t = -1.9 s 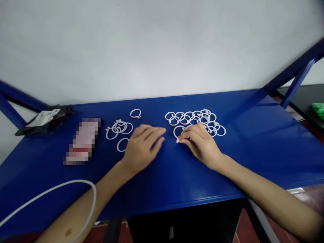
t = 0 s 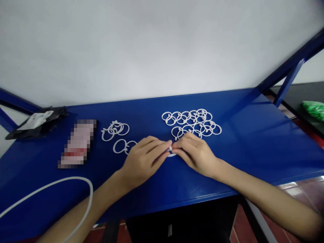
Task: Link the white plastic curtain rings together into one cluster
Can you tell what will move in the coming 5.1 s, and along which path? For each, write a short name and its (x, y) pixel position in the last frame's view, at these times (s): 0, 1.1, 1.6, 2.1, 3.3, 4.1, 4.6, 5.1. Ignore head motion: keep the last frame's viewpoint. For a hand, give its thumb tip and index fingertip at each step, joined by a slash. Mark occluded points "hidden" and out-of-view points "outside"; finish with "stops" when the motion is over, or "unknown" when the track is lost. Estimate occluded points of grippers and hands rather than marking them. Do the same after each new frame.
white plastic curtain ring: (171, 151) (171, 136) stops
white plastic curtain ring: (131, 147) (162, 150) (165, 150) (168, 129) (165, 133) stops
white plastic curtain ring: (119, 146) hidden hidden (140, 150) (164, 145) (167, 142) (212, 117) (207, 117)
white plastic curtain ring: (113, 130) (113, 130) (113, 130) (113, 130) (113, 130) (113, 130) (123, 127) (133, 124)
left hand: (166, 150)/(175, 144) (161, 146)/(159, 148) (163, 149)/(166, 153) (142, 137)/(153, 134) (162, 145)/(161, 145) (165, 149)/(164, 142) (126, 125)/(124, 127) (138, 127)/(140, 125)
right hand: (174, 150)/(173, 150) (164, 151)/(164, 148) (167, 153)/(168, 156) (170, 134)/(169, 134) (168, 147)/(166, 147) (170, 144)/(169, 144) (209, 111)/(209, 113) (211, 109)/(210, 110)

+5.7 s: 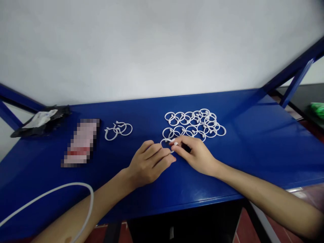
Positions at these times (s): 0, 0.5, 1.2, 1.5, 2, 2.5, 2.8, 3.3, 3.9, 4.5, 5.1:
white plastic curtain ring: (168, 146) (169, 150) (171, 154) (199, 123) (208, 120) hidden hidden hidden hidden hidden hidden
white plastic curtain ring: (126, 129) (126, 129) (126, 129) (126, 129) (128, 129) (165, 152) (168, 147) (171, 154) (196, 122) (197, 123) hidden
white plastic curtain ring: (120, 128) (120, 128) (120, 128) (120, 128) (120, 128) (120, 128) (120, 128) (120, 128) (120, 128) (119, 126) (168, 155)
left hand: (174, 157)/(172, 159) (167, 146)/(169, 146) (168, 153)/(172, 155) (132, 121)/(126, 115) (126, 124)/(126, 125) (167, 149)/(167, 146) (164, 146)/(162, 141) (167, 153)/(170, 159) (123, 120)/(119, 116) (118, 124)/(116, 121) (164, 150)/(169, 148)
right hand: (172, 147)/(171, 147) (172, 150)/(173, 148) (170, 158)/(172, 159) (198, 118)/(196, 121) (204, 112)/(205, 113) (169, 157)/(168, 150) (172, 150)/(172, 147) (174, 158)/(172, 161) (197, 116)/(197, 119) (195, 118)/(195, 119) (170, 156)/(172, 154)

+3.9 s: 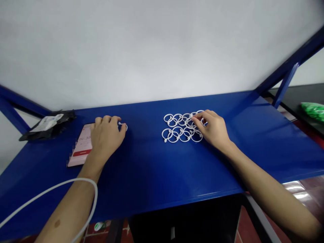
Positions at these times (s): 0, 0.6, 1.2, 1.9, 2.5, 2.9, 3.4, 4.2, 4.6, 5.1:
white plastic curtain ring: (123, 128) (122, 128) (167, 151) (169, 152) (183, 122) (184, 122) hidden hidden hidden hidden
white plastic curtain ring: (113, 136) (113, 136) (113, 136) (113, 136) (113, 136) (113, 137) (144, 140) (161, 146) (167, 146) (168, 150)
left hand: (125, 122)/(121, 119) (120, 126)/(118, 124) (164, 149)/(168, 147) (167, 152)/(170, 157) (111, 129)/(108, 125) (109, 135)/(110, 130) (142, 134)/(145, 132) (161, 140)/(163, 134) (165, 143)/(166, 141) (166, 149)/(171, 153)
right hand: (193, 117)/(194, 120) (192, 119)/(192, 120) (169, 155)/(171, 153) (173, 156)/(170, 158) (183, 120)/(183, 121) (185, 120)/(185, 121) (183, 126)/(184, 126) (171, 143)/(172, 140) (169, 147)/(171, 148) (173, 154)/(172, 157)

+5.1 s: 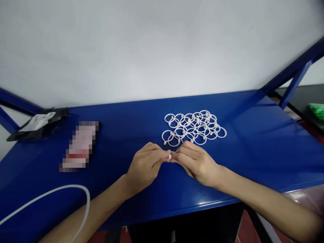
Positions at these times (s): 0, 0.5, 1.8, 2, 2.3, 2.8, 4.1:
white plastic curtain ring: (168, 136) (168, 136) (168, 136) (168, 136) (168, 136) (168, 136) (164, 131)
white plastic curtain ring: (170, 157) (176, 124) hidden hidden hidden hidden hidden
left hand: (167, 154)/(172, 158) (150, 132)/(151, 130) (150, 135)/(151, 127) (150, 135)/(151, 127) (150, 135)/(150, 125) (150, 135)/(151, 126) (156, 142)/(157, 143)
right hand: (175, 160)/(173, 163) (174, 121)/(175, 125) (153, 190)/(150, 177) (153, 192)/(148, 170) (153, 193)/(146, 165) (153, 190)/(150, 167) (161, 165)/(158, 156)

